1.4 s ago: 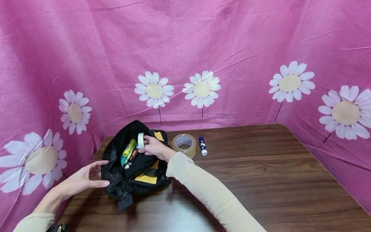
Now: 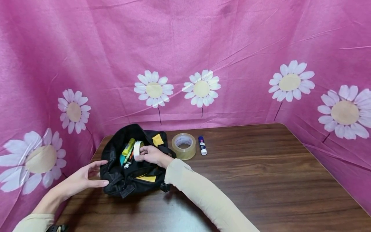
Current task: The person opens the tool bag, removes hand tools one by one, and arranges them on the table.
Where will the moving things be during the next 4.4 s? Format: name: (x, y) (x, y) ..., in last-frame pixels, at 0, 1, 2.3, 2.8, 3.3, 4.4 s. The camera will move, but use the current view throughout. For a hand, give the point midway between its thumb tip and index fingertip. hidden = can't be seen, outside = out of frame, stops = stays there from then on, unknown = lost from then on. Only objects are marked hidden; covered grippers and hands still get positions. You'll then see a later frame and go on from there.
white tape roll with yellow core: (138, 151) (137, 153) (186, 126) (212, 138) (216, 143) (214, 143)
right hand: (137, 158) (138, 150) (194, 118) (222, 131) (226, 136) (224, 139)

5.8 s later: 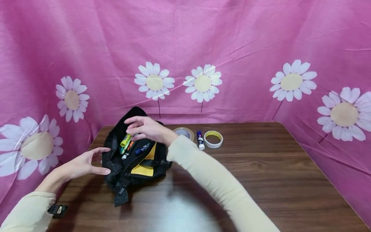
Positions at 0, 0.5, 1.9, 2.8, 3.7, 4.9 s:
blue and white glue stick: (143, 149) hidden (139, 148) (133, 145) (132, 140) (171, 124)
right hand: (129, 127) (135, 144) (140, 146) (133, 145) (131, 132) (170, 115)

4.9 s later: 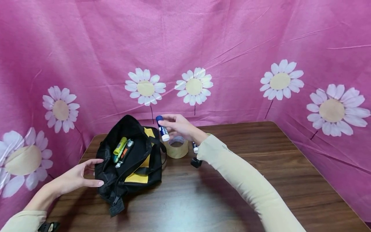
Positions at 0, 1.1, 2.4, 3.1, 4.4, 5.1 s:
blue and white glue stick: (163, 128) (221, 134) (221, 142) stops
right hand: (162, 119) (222, 126) (224, 133) (227, 131) (132, 133) (129, 148)

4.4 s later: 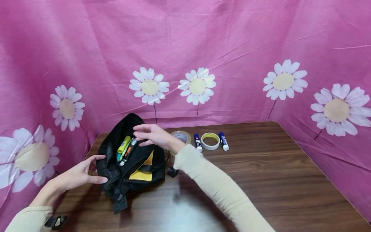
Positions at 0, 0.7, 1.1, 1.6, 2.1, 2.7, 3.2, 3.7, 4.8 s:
right hand: (136, 131) (133, 147) (136, 146) (132, 147) (132, 145) (133, 148) (129, 152) (130, 151) (129, 157)

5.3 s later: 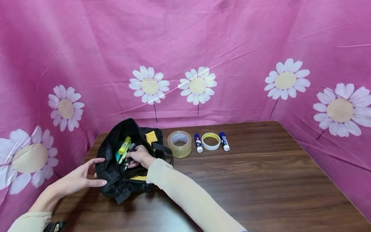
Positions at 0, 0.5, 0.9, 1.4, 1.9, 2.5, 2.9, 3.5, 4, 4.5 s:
black and orange utility knife: (129, 157) (123, 151) (128, 147) (152, 137) (181, 129) (211, 129) (228, 130) (235, 139) stops
right hand: (128, 157) (122, 150) (128, 142) (153, 133) (183, 126) (215, 124) (233, 127) (241, 135) (240, 137) (241, 138)

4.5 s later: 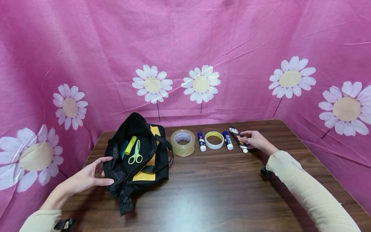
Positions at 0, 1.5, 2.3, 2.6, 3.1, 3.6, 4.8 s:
left hand: (113, 170) (112, 169) (112, 170) (109, 168) (104, 168) stops
right hand: (245, 137) (219, 115) (140, 117) (126, 135) (135, 151) (139, 156) (137, 161)

